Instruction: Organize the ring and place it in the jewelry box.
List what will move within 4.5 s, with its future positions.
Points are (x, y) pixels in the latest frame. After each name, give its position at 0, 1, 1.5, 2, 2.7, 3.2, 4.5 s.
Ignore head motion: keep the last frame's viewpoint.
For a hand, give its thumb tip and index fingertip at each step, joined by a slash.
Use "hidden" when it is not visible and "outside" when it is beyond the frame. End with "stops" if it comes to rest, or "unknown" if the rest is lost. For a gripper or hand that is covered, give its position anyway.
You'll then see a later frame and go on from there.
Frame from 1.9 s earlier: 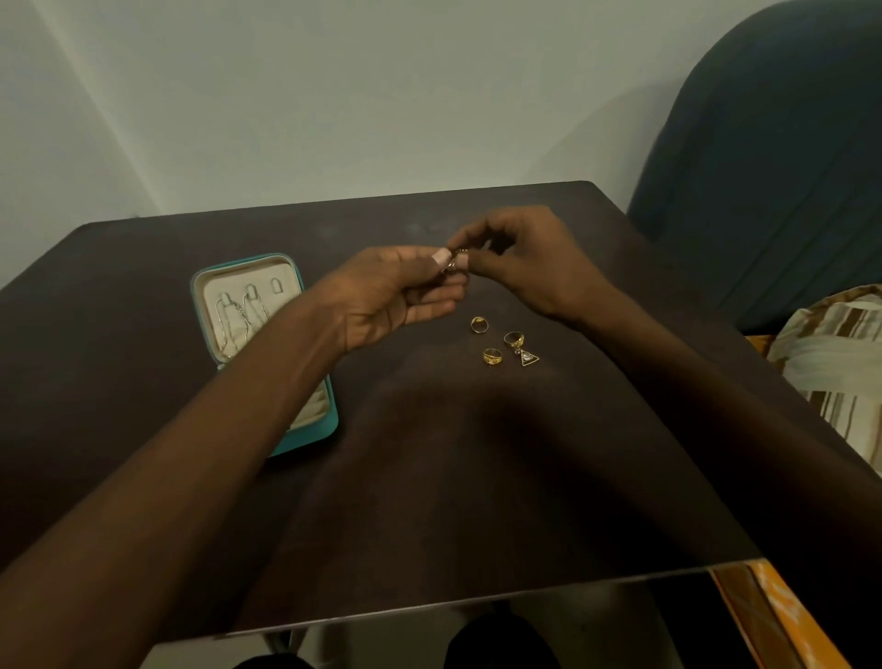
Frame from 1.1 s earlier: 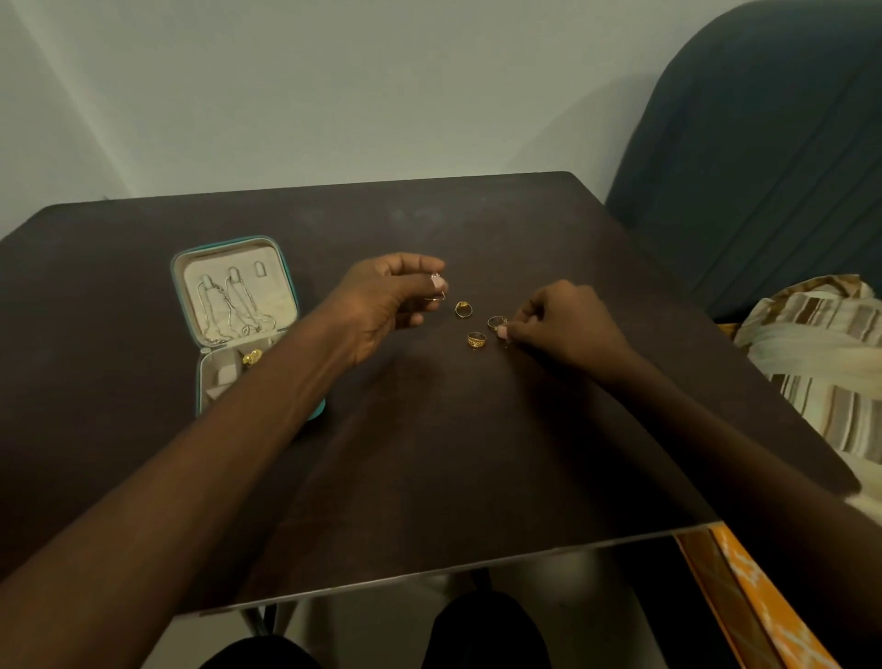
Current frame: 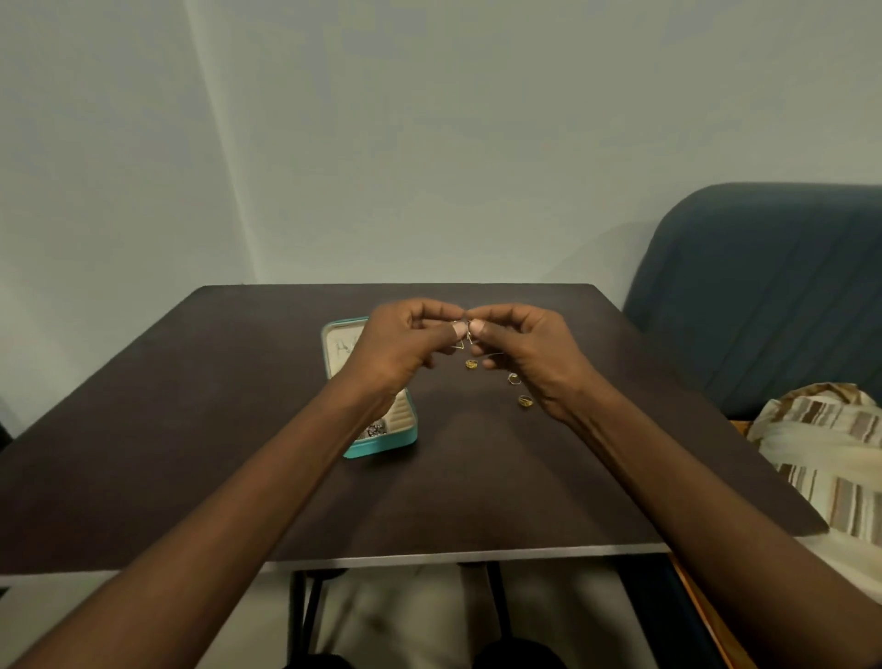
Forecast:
silver triangular earring: (459, 342) (347, 367) (352, 402) hidden hidden (340, 407) (340, 407)
silver triangular earring: (471, 337) (353, 362) (363, 376) (363, 382) (343, 406) stops
left hand: (463, 330)/(464, 318) (341, 361)/(345, 350) (348, 398)/(350, 397) (349, 400)/(352, 400) (320, 380)/(323, 387) (321, 387)/(323, 394) (513, 398)/(520, 397)
right hand: (472, 328)/(464, 320) (364, 351)/(355, 343) (371, 366)/(365, 359) (368, 372)/(366, 367) (345, 392)/(341, 397) (350, 385)/(344, 386) (531, 400)/(527, 399)

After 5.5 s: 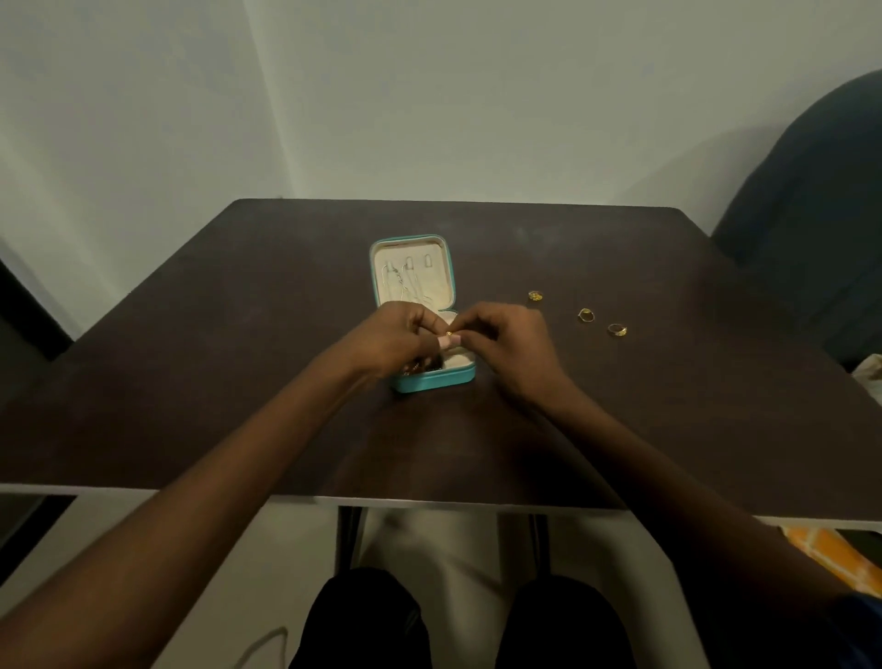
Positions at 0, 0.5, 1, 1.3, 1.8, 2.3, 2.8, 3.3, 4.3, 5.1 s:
gold ring: (451, 335) (452, 353) (457, 358) stops
gold ring: (617, 330) (617, 330) (617, 330) (614, 329) (609, 329) (467, 322) (452, 331) (448, 344) hidden (453, 352)
gold ring: (586, 316) (586, 316) (586, 316) (586, 316) (586, 316) (586, 316) (586, 316) (586, 316) (582, 316) (455, 305)
left hand: (449, 343)/(451, 343) (448, 353)/(455, 321) (452, 355)/(460, 324) (452, 345)/(466, 316) (472, 314)/(477, 294) (459, 326)/(461, 312) (446, 333)/(444, 333) (443, 341)/(443, 338) (473, 312)/(481, 311) (450, 310)/(454, 295)
right hand: (455, 335)/(449, 328) (461, 350)/(452, 347) (465, 353)/(456, 345) (543, 329)/(528, 319) (617, 329)/(612, 331) (475, 317)/(469, 329) (457, 328)/(450, 332) (451, 340)/(437, 322) (587, 309)/(584, 291) (461, 300)/(458, 295)

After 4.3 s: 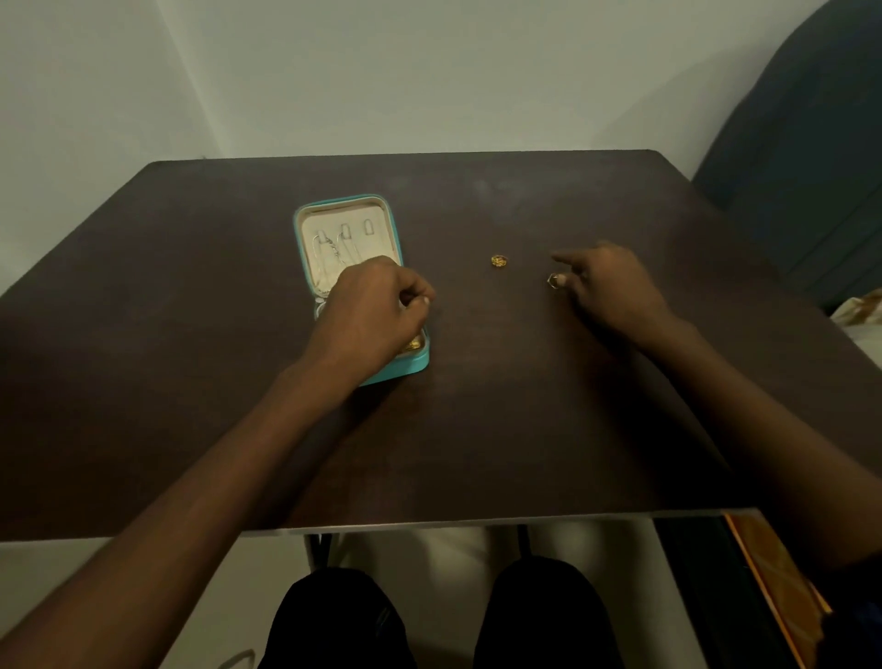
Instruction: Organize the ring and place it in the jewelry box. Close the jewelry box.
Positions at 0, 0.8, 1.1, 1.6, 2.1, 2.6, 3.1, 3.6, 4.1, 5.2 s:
teal jewelry box: (360, 287) (360, 287) (360, 287) (360, 287) (360, 287) (360, 287) (360, 287) (360, 287) (360, 287) (370, 334)
gold ring: (554, 281) (399, 281) (397, 318) (399, 317) (399, 319) (399, 319) (399, 319) (399, 319) (399, 319) hidden
gold ring: (498, 261) (498, 261) (498, 261) (498, 261) (495, 260) (400, 284) (391, 292) (394, 295) (393, 298) hidden
left hand: (423, 288)/(433, 285) (392, 288)/(396, 269) (387, 314)/(392, 301) (385, 314)/(396, 279) (376, 280)/(385, 258) (383, 282)/(393, 268) (381, 285)/(383, 282) (379, 289)/(386, 282) (373, 288)/(386, 276) (302, 329)/(328, 294)
right hand: (559, 273)/(555, 252) (406, 275)/(402, 269) (404, 310)/(394, 307) (406, 312)/(395, 306) (494, 260)/(496, 258) (403, 279)/(402, 287) (396, 283)/(397, 287) (392, 289)/(395, 268) (393, 282)/(395, 279) (450, 330)/(410, 286)

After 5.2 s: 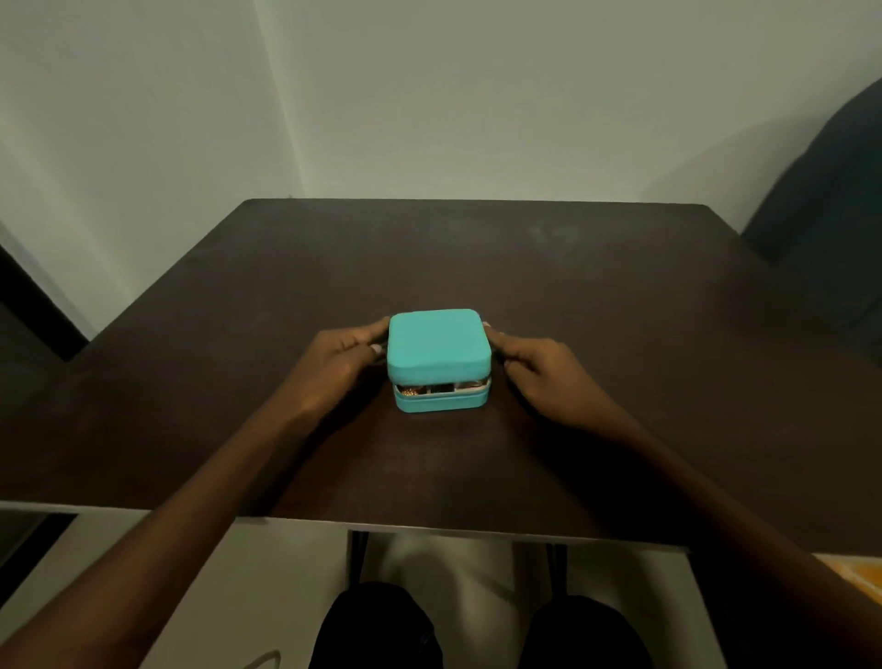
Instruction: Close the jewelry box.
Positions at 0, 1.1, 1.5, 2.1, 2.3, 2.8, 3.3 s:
teal jewelry box: (440, 359) (435, 361) (437, 359) (447, 360) (450, 363) (449, 365) (379, 279)
left hand: (382, 351)/(405, 321) (388, 396)/(386, 411) (417, 336)/(393, 363) (464, 349)/(442, 304) (464, 353)/(443, 305) (469, 351)/(441, 305) (364, 262)/(346, 249)
right hand: (511, 360)/(477, 319) (430, 370)/(439, 311) (487, 339)/(508, 339) (462, 398)/(471, 382) (511, 359)/(513, 370) (477, 334)/(489, 329) (376, 301)/(389, 248)

